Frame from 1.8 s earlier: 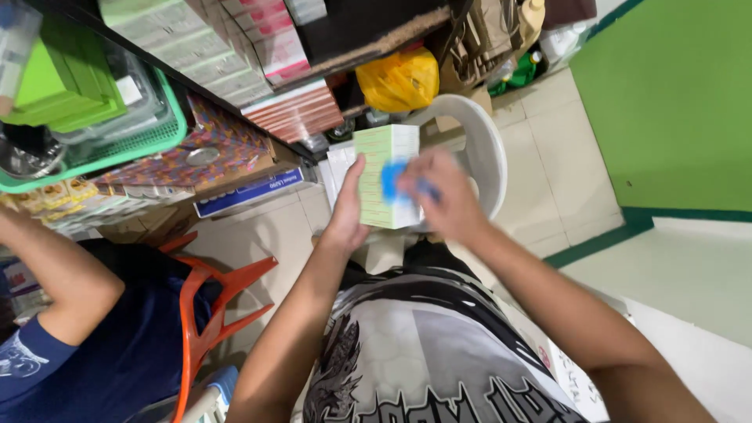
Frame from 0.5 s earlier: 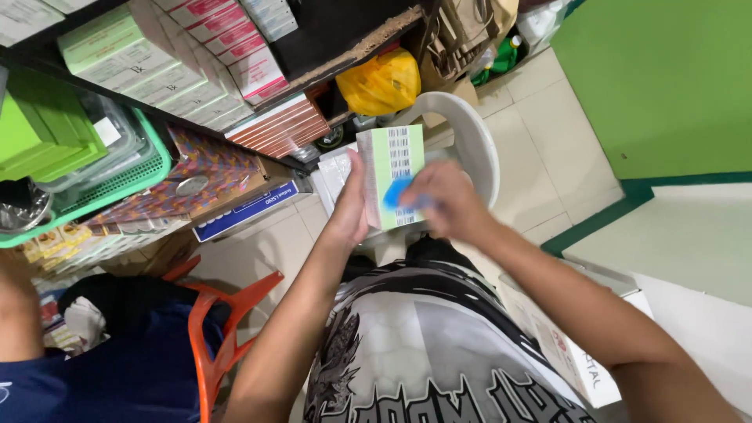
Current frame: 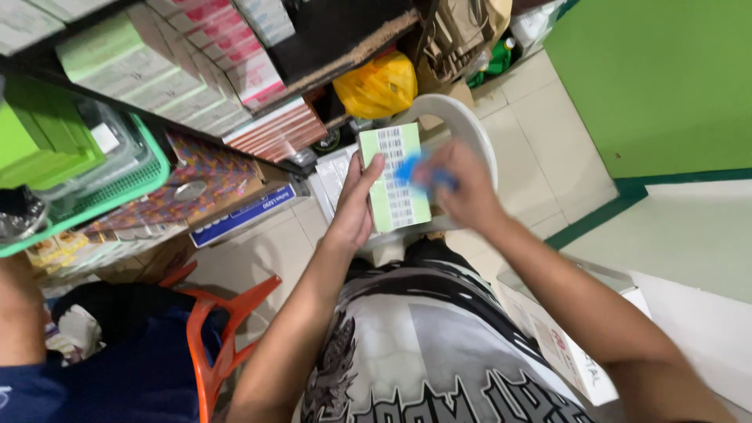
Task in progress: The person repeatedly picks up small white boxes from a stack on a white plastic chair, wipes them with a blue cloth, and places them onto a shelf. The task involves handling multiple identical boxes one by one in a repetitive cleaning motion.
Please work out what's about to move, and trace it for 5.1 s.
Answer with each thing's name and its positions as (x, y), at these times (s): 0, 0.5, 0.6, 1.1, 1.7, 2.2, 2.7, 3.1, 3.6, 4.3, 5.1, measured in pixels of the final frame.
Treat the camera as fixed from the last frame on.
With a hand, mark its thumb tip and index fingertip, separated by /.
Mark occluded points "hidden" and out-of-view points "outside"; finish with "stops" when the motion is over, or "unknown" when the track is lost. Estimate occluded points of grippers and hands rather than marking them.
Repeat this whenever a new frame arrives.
blue cloth: (417, 174) (411, 149) (431, 133) (383, 164) (443, 148) (409, 147) (423, 168) (359, 183) outside (423, 217) (411, 225)
small pack of white-green boxes: (395, 176) (384, 184) (386, 186) (390, 143) (378, 144) (381, 172) (322, 147) (297, 122) outside hidden hidden
left hand: (378, 159)/(378, 146) (353, 161)/(381, 166) (357, 160)/(381, 164) (351, 132)/(388, 144) (360, 130)/(366, 134) (394, 194)/(384, 143) (292, 138)/(341, 125) (259, 126)/(316, 109) (49, 37)/outside (328, 193)/(332, 177) (363, 215)/(336, 226)
right hand: (426, 177)/(423, 173) (407, 151)/(409, 144) (424, 129)/(426, 120) (395, 172)/(385, 168) (445, 148)/(443, 151) (396, 146)/(401, 137) (405, 144)/(416, 167) (325, 182)/(309, 134) outside (416, 213)/(414, 200) (408, 216)/(420, 198)

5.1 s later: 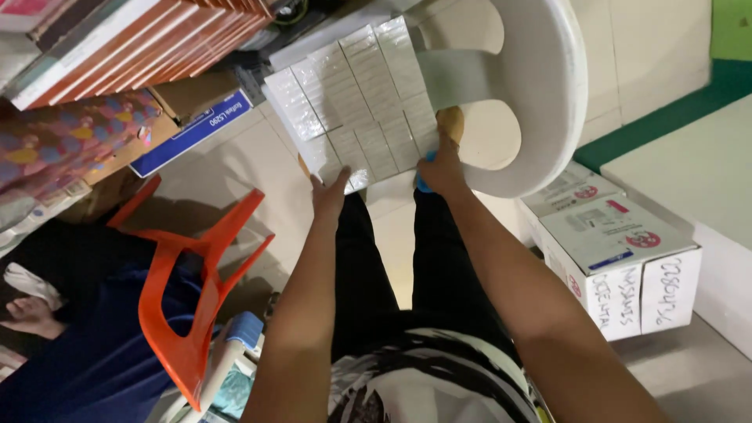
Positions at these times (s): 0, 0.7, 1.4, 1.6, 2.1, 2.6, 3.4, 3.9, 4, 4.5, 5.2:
blue cloth: (424, 174) (479, 274) outside (633, 355) outside outside outside (661, 396) outside hidden hidden
large wrapped pack of white-green boxes: (376, 146) (375, 226) (466, 229) (439, 237) (478, 243) (504, 258) (426, 225) (472, 249) (496, 282) (516, 361) (576, 371)
left hand: (350, 164)/(312, 173) (317, 260)/(290, 244) (339, 377)/(277, 241) (339, 388)/(279, 256) (363, 378)/(314, 278) outside/(310, 245) (321, 415)/(262, 278) outside/(349, 320) outside/(361, 356) outside/(405, 401) outside
right hand: (421, 162)/(441, 127) (465, 267)/(478, 211) outside (604, 353)/(747, 294) outside outside outside outside unknown

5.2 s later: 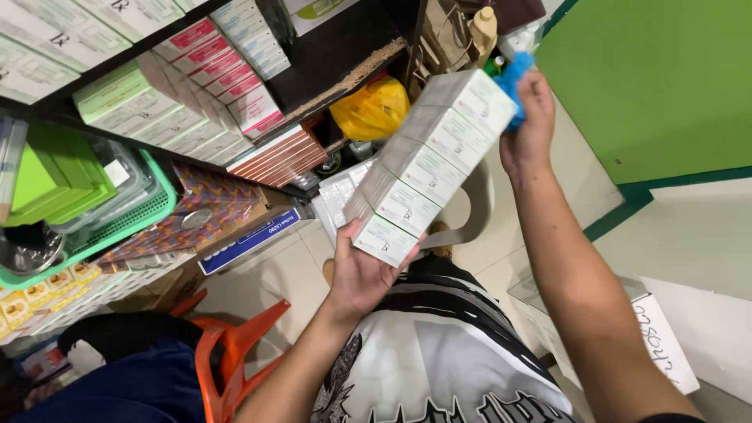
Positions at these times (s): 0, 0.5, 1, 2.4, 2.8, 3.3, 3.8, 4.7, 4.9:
blue cloth: (512, 85) (512, 94) (507, 147) (444, 102) (371, 196) (362, 221) (382, 187) (464, 105) (502, 89)
large wrapped pack of white-green boxes: (428, 167) (434, 176) (426, 166) (380, 168) (380, 155) (378, 150) (399, 156) (393, 154) (410, 161)
left hand: (356, 211)/(392, 211) (339, 217)/(354, 208) (392, 282)/(350, 197) (319, 216)/(337, 195) (307, 204)/(324, 186) (299, 197)/(332, 185) (325, 202)/(366, 204) (315, 194)/(360, 191) (326, 198)/(369, 200)
right hand: (523, 80)/(521, 86) (521, 103)/(506, 106) (525, 121)/(516, 129) (448, 103)/(447, 97) (389, 209)/(376, 205) (374, 231)/(364, 226) (392, 199)/(401, 207) (467, 97)/(474, 102) (507, 77)/(502, 82)

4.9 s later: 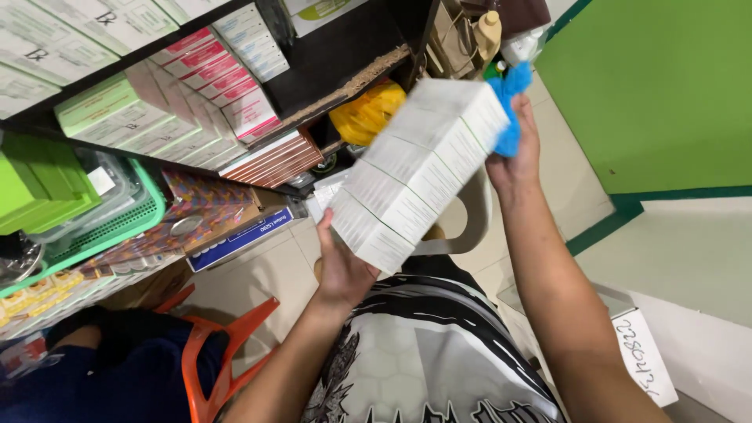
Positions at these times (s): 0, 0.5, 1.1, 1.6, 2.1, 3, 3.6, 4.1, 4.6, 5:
blue cloth: (509, 106) (521, 120) (559, 111) (527, 130) (414, 218) (512, 91) (451, 141) (343, 237) (347, 205) (406, 219)
large wrapped pack of white-green boxes: (411, 174) (421, 193) (443, 203) (421, 211) (425, 164) (412, 160) (409, 207) (383, 195) (380, 191) (367, 193)
left hand: (324, 209)/(367, 210) (342, 213)/(386, 226) (319, 267)/(382, 232) (326, 253)/(360, 242) (310, 232)/(372, 220) (316, 243)/(362, 214) (355, 230)/(388, 226) (328, 203)/(365, 192) (350, 228)/(357, 197) (379, 260)/(348, 209)
right hand: (515, 94)/(510, 99) (544, 105)/(537, 106) (581, 117)/(572, 106) (563, 129)/(557, 115) (435, 218)/(427, 221) (524, 93)/(521, 88) (456, 143)/(457, 125) (383, 264)/(354, 242) (354, 272)/(335, 251) (407, 263)/(395, 230)

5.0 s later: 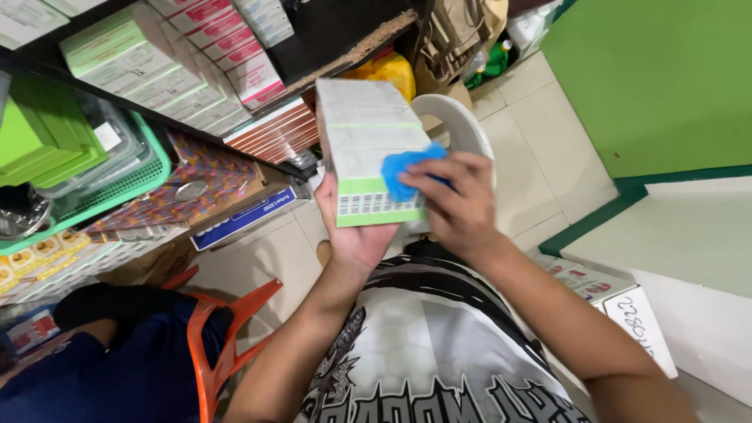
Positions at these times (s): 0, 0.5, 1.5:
blue cloth: (411, 170) (462, 158) (455, 144)
large wrapped pack of white-green boxes: (371, 150) (373, 128) (412, 174)
left hand: (384, 217)/(353, 168) (361, 211)/(379, 166) (397, 246)/(380, 170)
right hand: (412, 213)/(400, 182) (469, 171)/(459, 142) (463, 154)/(452, 148)

